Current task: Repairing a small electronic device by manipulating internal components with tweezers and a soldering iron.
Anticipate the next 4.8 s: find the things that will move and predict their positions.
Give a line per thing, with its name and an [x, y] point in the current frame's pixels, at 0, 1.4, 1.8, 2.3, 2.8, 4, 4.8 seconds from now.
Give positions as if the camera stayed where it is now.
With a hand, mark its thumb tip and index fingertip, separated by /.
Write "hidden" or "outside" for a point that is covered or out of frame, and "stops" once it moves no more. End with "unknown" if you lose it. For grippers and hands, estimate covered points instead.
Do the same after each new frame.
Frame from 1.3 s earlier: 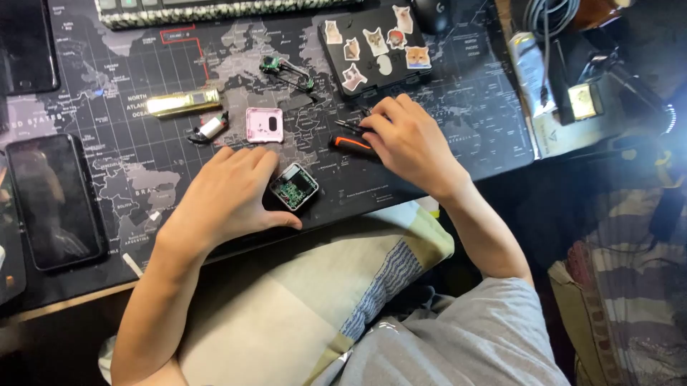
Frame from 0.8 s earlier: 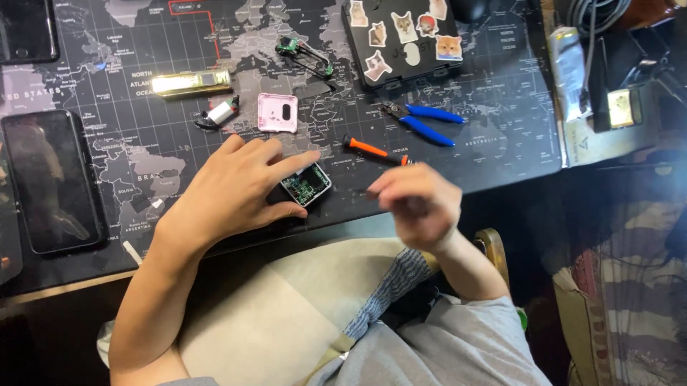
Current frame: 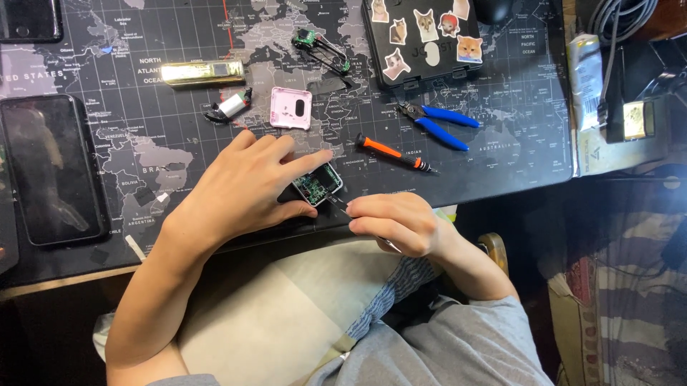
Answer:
small square device casing: [318, 183] [322, 184] [313, 187] [311, 188] [312, 189] [314, 187] [331, 196]
green circuit board with battery: [316, 188] [318, 188] [313, 191] [311, 193] [313, 193] [312, 192] [329, 200]
slim metal tweezers: [367, 223] [366, 226] [391, 196] [378, 178] [378, 174] [363, 192] [389, 202]
left hand: [316, 214]/[327, 153] [325, 210]/[335, 162] [320, 215]/[319, 167] [318, 214]/[313, 167] [319, 213]/[312, 167] [315, 208]/[315, 171] [334, 218]/[326, 182]
right hand: [367, 226]/[352, 225] [385, 248]/[362, 243] [380, 196]/[388, 193] [374, 179]/[382, 173] [372, 174]/[380, 168] [326, 224]/[333, 158] [333, 220]/[342, 172]

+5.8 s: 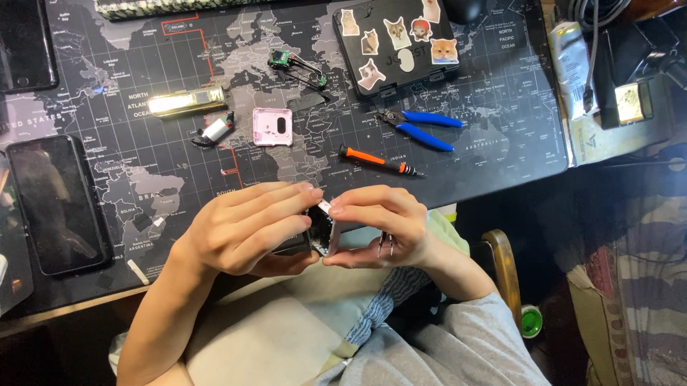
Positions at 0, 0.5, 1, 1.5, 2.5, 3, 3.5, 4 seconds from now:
small square device casing: [323, 227] [323, 228] [329, 226] [325, 219] [312, 205] [307, 203] [307, 206] [308, 209]
green circuit board with battery: [320, 231] [320, 233] [326, 232] [321, 228] [315, 214] [310, 213] [308, 217] [307, 220]
slim metal tweezers: [384, 244] [388, 250] [400, 242] [393, 213] [373, 247] [382, 208] [364, 229] [383, 188]
left hand: [321, 252]/[310, 219] [316, 250]/[312, 238] [317, 237]/[324, 249] [327, 240]/[318, 201] [313, 234]/[305, 202] [309, 237]/[303, 202] [307, 243]/[301, 203] [308, 245]/[303, 205]
right hand: [324, 253]/[332, 218] [325, 250]/[332, 231] [332, 244]/[342, 228] [350, 234]/[346, 193] [348, 268]/[334, 218] [381, 216]/[352, 201] [362, 249]/[345, 217] [384, 182]/[356, 192]

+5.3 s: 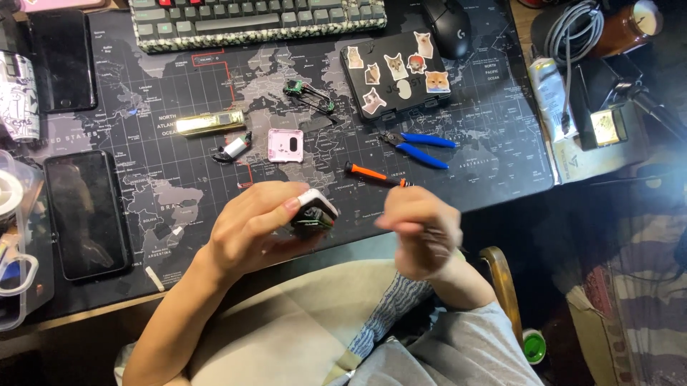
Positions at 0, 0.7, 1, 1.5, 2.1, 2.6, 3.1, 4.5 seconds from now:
small square device casing: [316, 209] [311, 202] [311, 195] [312, 188] [307, 192] [308, 194] [308, 197] [317, 195]
green circuit board with battery: [311, 220] [311, 224] [315, 218] [320, 207] [321, 195] [318, 196] [317, 200] [317, 201]
slim metal tweezers: hidden [364, 228] [370, 236] [370, 229] [348, 197] [353, 201] stops
silver battery with wires: [235, 147] [235, 147] [235, 147] [235, 147] [235, 147] [235, 145] [236, 154] [256, 161]
left hand: [322, 228]/[301, 203] [311, 233]/[305, 197] [315, 220]/[302, 187] [323, 217]/[302, 174] [301, 236]/[301, 164] [242, 151]/[229, 141] [252, 157]/[245, 146] [330, 221]/[315, 178]
right hand: [412, 227]/[387, 229] [324, 217]/[322, 204] [330, 214]/[328, 204] [329, 212]/[328, 199] [325, 197]/[326, 191] [328, 202]/[330, 195] [324, 205]/[325, 197] [322, 201]/[324, 194]

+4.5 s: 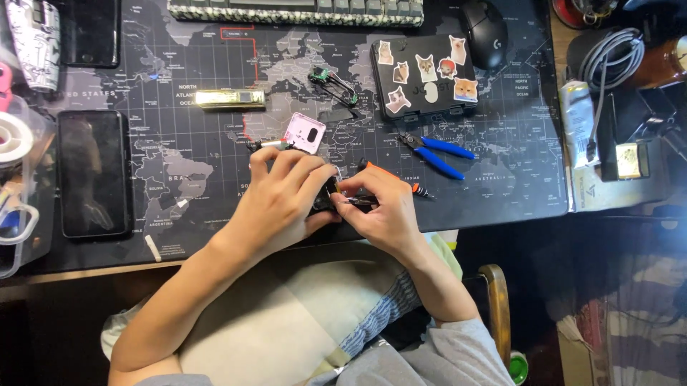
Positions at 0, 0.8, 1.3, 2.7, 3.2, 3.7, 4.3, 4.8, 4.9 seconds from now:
small square device casing: [328, 188] [321, 203] [320, 205] [329, 190] [327, 193] stops
green circuit board with battery: [327, 194] [321, 205] [320, 208] [332, 181] stops
slim metal tweezers: [362, 202] [358, 224] [354, 225] [359, 207] [357, 214] stops
left hand: [337, 215]/[330, 170] [323, 219]/[335, 186] [323, 229]/[334, 190] [317, 176]/[324, 182] [317, 178]/[329, 177] [318, 177]/[332, 171] [320, 181]/[335, 171] stops
right hand: [334, 195]/[336, 187] [355, 194]/[338, 193] [361, 196]/[339, 196] [340, 184]/[341, 173] [342, 186]/[341, 177] stops

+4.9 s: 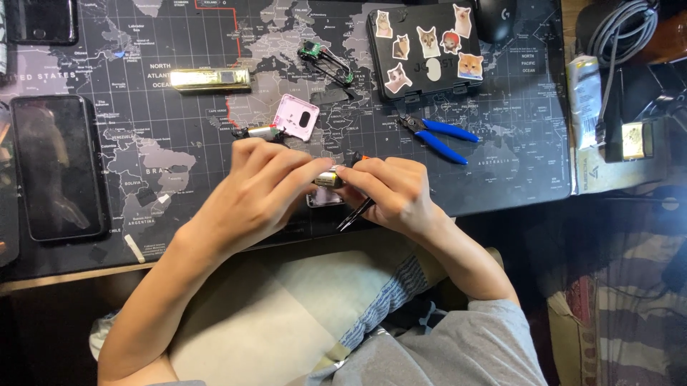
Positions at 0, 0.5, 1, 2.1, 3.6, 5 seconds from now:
small square device casing: [324, 192] [327, 188] [328, 186] [332, 184] [331, 194] [338, 204]
left hand: [314, 178]/[327, 162] [298, 168]/[328, 162] [301, 172]/[321, 171] [307, 173]/[326, 173] [307, 174]/[326, 179] [308, 179]/[312, 193]

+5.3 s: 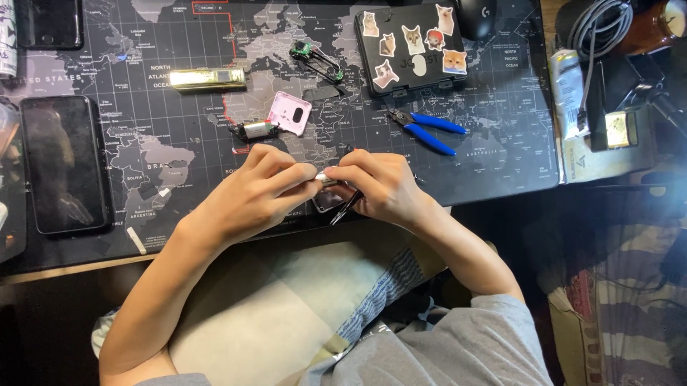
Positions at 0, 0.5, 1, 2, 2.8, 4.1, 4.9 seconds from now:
small square device casing: [330, 195] [326, 188] [326, 179] [327, 179] [321, 174] [311, 171] [307, 173]
left hand: [307, 172]/[301, 191] [313, 191]/[298, 178] [301, 181]/[300, 192] [309, 179]/[299, 191] [299, 177]/[292, 195] [280, 115]/[295, 135] [310, 129]/[302, 136]
right hand: [328, 182]/[327, 174] [333, 181]/[334, 172] [343, 177]/[331, 183] [323, 207]/[334, 170] [328, 191]/[333, 159] [335, 189]/[323, 167] [327, 181]/[328, 174]

